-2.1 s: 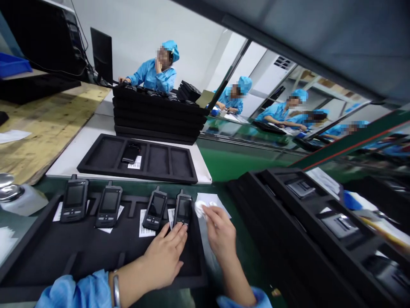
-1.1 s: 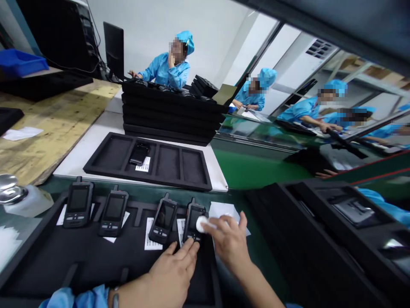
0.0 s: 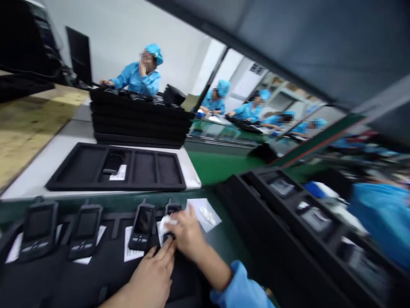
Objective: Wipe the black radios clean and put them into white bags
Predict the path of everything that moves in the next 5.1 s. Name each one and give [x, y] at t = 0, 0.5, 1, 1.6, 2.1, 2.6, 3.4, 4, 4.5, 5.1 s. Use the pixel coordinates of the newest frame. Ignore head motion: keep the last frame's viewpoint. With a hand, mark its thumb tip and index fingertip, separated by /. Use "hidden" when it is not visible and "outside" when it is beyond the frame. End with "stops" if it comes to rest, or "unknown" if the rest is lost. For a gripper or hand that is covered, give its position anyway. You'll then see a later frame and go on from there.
white wiping cloth: [168, 224] [178, 208] [136, 215] [132, 213] [134, 241] [87, 213] [68, 253] [24, 229] [101, 212] hidden
left hand: [168, 280]/[178, 254] [162, 274]/[177, 249] [141, 292]/[143, 253] [141, 292]/[142, 255] [124, 292]/[130, 262] [95, 291]/[97, 254] [75, 300]/[87, 271] [52, 291]/[53, 256] [44, 290]/[56, 259] [31, 302]/[45, 268]
right hand: [177, 225]/[169, 225] [182, 219]/[172, 217] [149, 223]/[139, 221] [147, 225]/[136, 224] [139, 237]/[130, 237] [97, 227]/[85, 229] [78, 240]/[65, 247] [47, 228]/[34, 234] [114, 221]/[107, 218] [115, 216]/[99, 202]

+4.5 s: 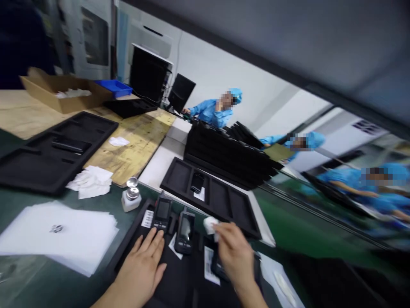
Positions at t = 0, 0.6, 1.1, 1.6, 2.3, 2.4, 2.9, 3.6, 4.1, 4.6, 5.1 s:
white wiping cloth: [210, 225] hidden hidden hidden hidden hidden hidden hidden hidden outside outside
black radio: [162, 214] [162, 214] [166, 223] [161, 250] [133, 242] [125, 247] [126, 250] [143, 264] [140, 265] hidden hidden
white bag: hidden hidden hidden hidden [68, 245] [65, 251] [80, 242] [127, 268] [140, 270] [147, 256] [152, 227]
left hand: [160, 261]/[167, 241] [159, 265]/[165, 245] [112, 245]/[121, 241] [95, 228]/[95, 231] [94, 234]/[97, 238] [94, 237]/[98, 240] [96, 252]/[101, 256] [121, 277]/[137, 241] [153, 271]/[142, 226] [152, 264]/[140, 217] [132, 228]/[133, 207]
right hand: [224, 240]/[216, 233] [220, 235]/[211, 216] [183, 215]/[164, 209] [158, 259]/[164, 236] [131, 257]/[143, 234] [126, 263]/[136, 238] [124, 271]/[129, 242] [144, 282]/[143, 246] [151, 292]/[153, 260] [170, 230]/[166, 234] [202, 236]/[178, 220]

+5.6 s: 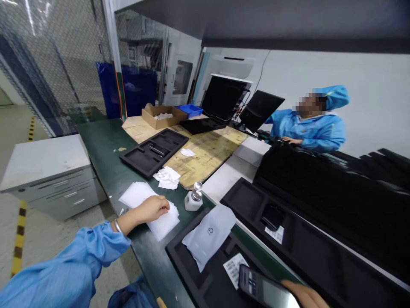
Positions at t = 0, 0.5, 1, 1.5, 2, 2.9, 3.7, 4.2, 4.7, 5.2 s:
black radio: [234, 261] [214, 257] [190, 236] [177, 230] [177, 228] [200, 237] hidden hidden hidden hidden
black radio: outside outside outside outside outside outside outside [261, 295] [212, 256] [182, 245]
white bag: hidden [152, 210] [149, 208] [147, 208] [156, 210] [195, 236] [252, 272] stops
left hand: [166, 211]/[168, 212] [165, 212]/[167, 216] [163, 218]/[164, 223] [162, 215]/[163, 219] [165, 221]/[166, 228] [207, 245]/[204, 204] [235, 229]/[235, 226] [169, 220]/[168, 217] [171, 218]/[171, 223] [173, 226]/[174, 231]

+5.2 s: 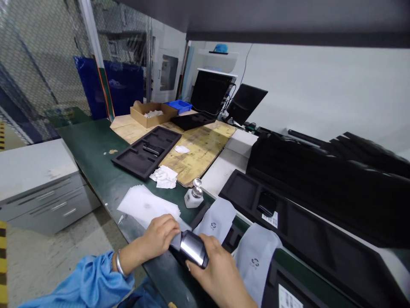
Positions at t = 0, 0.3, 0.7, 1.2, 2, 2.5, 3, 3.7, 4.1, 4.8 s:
black radio: [190, 247] [199, 255] [224, 258] hidden hidden hidden hidden hidden hidden hidden
black radio: outside outside outside outside outside outside [233, 258] [203, 236] [195, 236] [202, 238]
white bag: [157, 216] [161, 225] [212, 253] outside [308, 299] stops
white bag: hidden hidden hidden hidden hidden hidden [153, 213] [151, 213] [151, 212] [163, 212]
left hand: [178, 229]/[180, 234] [197, 253]/[199, 249] [222, 263]/[234, 231] outside [363, 303]/[363, 294] [169, 214]/[168, 213] [171, 217]/[172, 222] [173, 229]/[173, 228] [171, 220]/[173, 225] [177, 230]/[179, 234]
right hand: [195, 256]/[197, 235] [198, 259]/[193, 230] [230, 305]/[247, 240] outside outside unknown

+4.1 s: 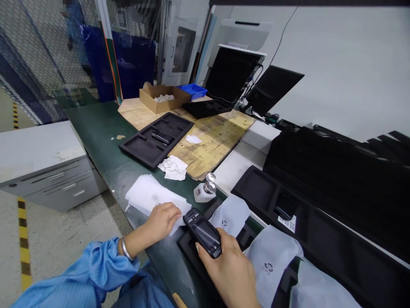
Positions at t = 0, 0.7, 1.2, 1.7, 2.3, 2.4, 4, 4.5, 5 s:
black radio: [203, 232] [211, 236] [219, 251] [226, 243] hidden hidden hidden hidden hidden
black radio: [286, 205] [286, 205] [286, 205] [286, 205] [286, 205] [286, 205] [280, 276] [261, 267] [294, 261]
white bag: [158, 203] [171, 206] [193, 232] [231, 243] outside outside hidden hidden hidden
black foam tray: [310, 228] [310, 228] [310, 228] [310, 228] [310, 228] [310, 228] outside outside outside
white barcode label: [288, 223] [288, 223] [288, 223] [288, 223] [288, 223] [288, 223] outside [256, 292] [281, 275]
left hand: [179, 214]/[181, 218] [186, 226]/[188, 230] [208, 255]/[216, 239] [239, 247]/[238, 211] [264, 220]/[260, 204] [260, 217]/[254, 200] [223, 227]/[219, 213] [205, 229]/[203, 214] [259, 240]/[257, 216]
right hand: [204, 242]/[216, 230] [207, 247]/[216, 225] [213, 257]/[214, 228] [219, 292]/[256, 236] outside outside unknown

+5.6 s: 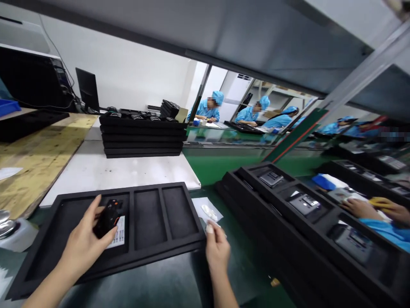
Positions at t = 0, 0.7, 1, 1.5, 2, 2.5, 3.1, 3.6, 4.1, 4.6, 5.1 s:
white wiping cloth: [212, 226] [180, 247] [159, 261] [100, 300] [97, 305] [97, 307] outside [116, 288] [137, 281] [134, 263] [132, 248]
black radio: [108, 218] [103, 290] [100, 297] outside outside outside outside outside outside [111, 250] [106, 254]
left hand: [114, 223]/[99, 197] [95, 306]/[93, 262] outside/[94, 271] outside/[88, 279] outside/[84, 288] outside/[76, 296] outside/[77, 302] outside/[78, 299] outside/[85, 295] [108, 270]/[109, 228] [101, 273]/[100, 240]

